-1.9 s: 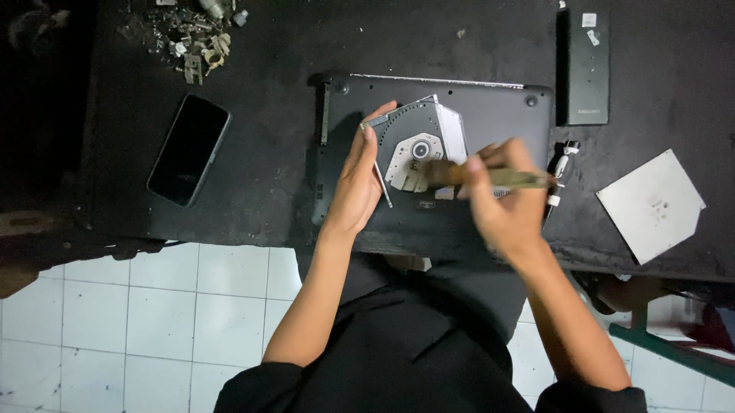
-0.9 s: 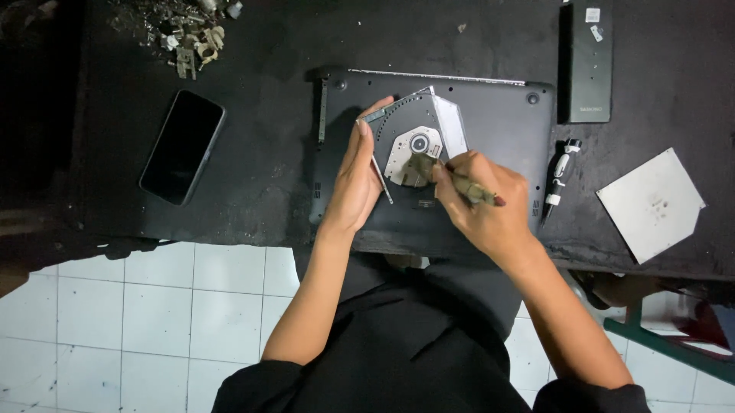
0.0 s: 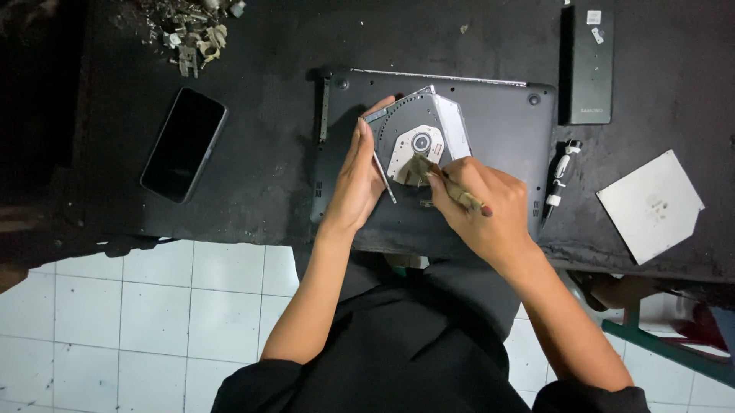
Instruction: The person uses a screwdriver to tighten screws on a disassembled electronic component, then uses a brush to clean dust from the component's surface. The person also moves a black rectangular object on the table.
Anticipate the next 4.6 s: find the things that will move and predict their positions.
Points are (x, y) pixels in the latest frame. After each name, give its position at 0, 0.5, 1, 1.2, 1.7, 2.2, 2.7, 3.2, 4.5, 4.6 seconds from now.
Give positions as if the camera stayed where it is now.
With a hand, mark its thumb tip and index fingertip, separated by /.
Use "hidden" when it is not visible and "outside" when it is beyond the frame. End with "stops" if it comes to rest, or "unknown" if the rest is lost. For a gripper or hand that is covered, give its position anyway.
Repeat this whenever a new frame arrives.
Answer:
wooden-handled paintbrush: (446, 184) (449, 188) (477, 129) (418, 182) (501, 171) (431, 151) (454, 203) (402, 194) (480, 189) (459, 211)
left hand: (359, 122)/(391, 94) (358, 122)/(391, 97) (354, 121)/(397, 98) (352, 124)/(390, 99) (360, 121)/(393, 95) (363, 121)/(399, 96) (354, 124)/(390, 99) (321, 129)/(392, 98) (350, 120)/(392, 95) (352, 122)/(394, 97)
right hand: (439, 172)/(454, 183) (438, 178)/(456, 186) (454, 118)/(466, 120) (398, 180)/(412, 178) (487, 155)/(503, 167) (414, 144)/(430, 144) (446, 195)/(462, 208) (384, 189)/(401, 194) (472, 174)/(485, 188) (448, 197)/(460, 211)

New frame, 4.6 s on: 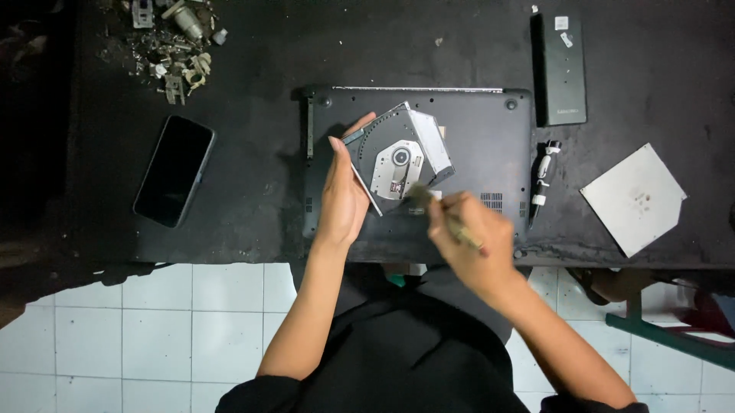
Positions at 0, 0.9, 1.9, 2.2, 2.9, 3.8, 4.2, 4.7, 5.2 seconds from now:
open laptop optical drive: (397, 158) (399, 159) (402, 154) (398, 157) (405, 162) (409, 167) stops
wooden-handled paintbrush: (446, 218) (499, 211) (588, 165) stops
left hand: (334, 140)/(373, 113) (342, 137)/(374, 112) (388, 157)/(374, 123) (375, 143)/(348, 133) (385, 147)/(363, 120) (389, 147)/(362, 125) (388, 144)/(362, 119) (386, 146)/(362, 122) (392, 139)/(361, 119)
right hand: (434, 204)/(447, 217) (476, 198)/(491, 205) (551, 184)/(566, 172) (493, 209)/(496, 206) (411, 199)/(424, 158) (416, 206)/(432, 188) (411, 208)/(424, 173) stops

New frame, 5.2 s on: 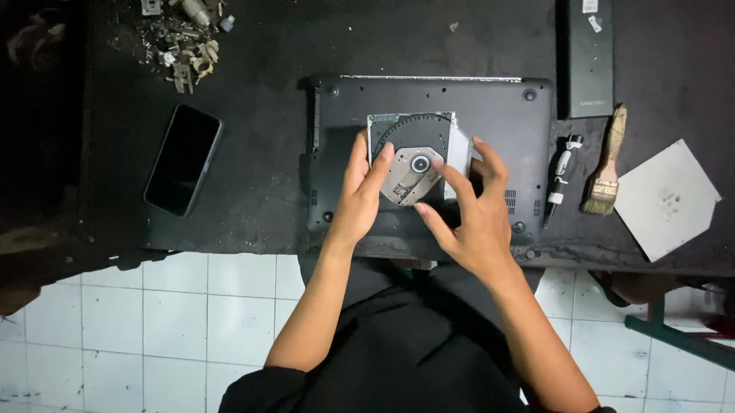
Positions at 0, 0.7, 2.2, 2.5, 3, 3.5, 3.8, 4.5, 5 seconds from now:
open laptop optical drive: (418, 161) (419, 161) (422, 158) (424, 157) (439, 171) stops
black and white screwdriver: (562, 173) (562, 173) (562, 173) (562, 173) (572, 192) (441, 307) (445, 297) (450, 298) (384, 231)
left hand: (396, 132)/(367, 110) (392, 137)/(368, 110) (411, 163)/(388, 112) (414, 173)/(375, 117) (426, 196)/(413, 143) (419, 296)/(426, 308) (421, 280)/(436, 302) (436, 289)/(443, 310) (375, 232)/(389, 222)
right hand: (420, 201)/(436, 165) (424, 199)/(447, 181) (455, 176)/(496, 149) (556, 175)/(597, 162) (587, 195)/(588, 199) (468, 289)/(452, 292) (472, 276)/(473, 283) (482, 286)/(480, 292) (572, 194)/(571, 191)

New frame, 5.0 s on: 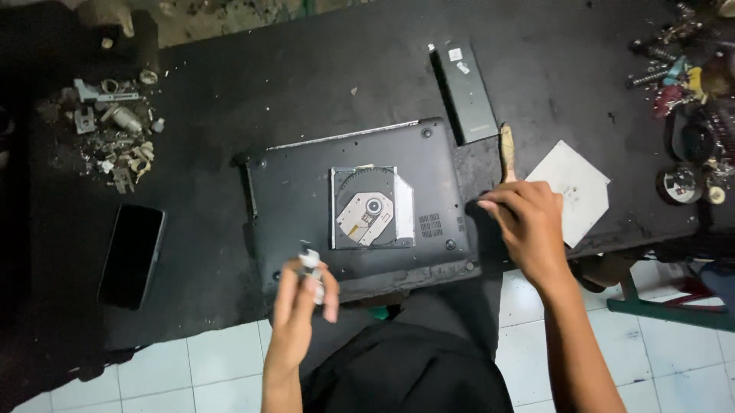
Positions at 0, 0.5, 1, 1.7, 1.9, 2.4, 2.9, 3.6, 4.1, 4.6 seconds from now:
black and white screwdriver: (312, 276) (284, 229) (283, 230) (280, 230) (280, 230) (280, 231) (278, 232) (279, 232) (258, 233) (321, 281)
black rectangular case: (467, 93) (468, 87) (461, 79) (400, 54) (399, 54) (399, 52) (397, 53) (396, 55) (465, 74) (393, 315)
left hand: (313, 278)/(326, 267) (294, 226)/(300, 224) (292, 227)/(301, 226) (299, 230)/(299, 223) (298, 230)/(299, 224) (299, 230)/(299, 223) (298, 231)/(298, 226) (299, 231)/(298, 224) (270, 228)/(285, 231) (328, 295)/(348, 279)
right hand: (482, 205)/(481, 203) (467, 121)/(505, 115) (450, 115)/(495, 93) (414, 89)/(433, 40) (414, 90)/(429, 40) (416, 89)/(428, 35) (418, 87)/(423, 32) (415, 74)/(426, 52) (488, 107)/(488, 94) (442, 303)/(420, 287)

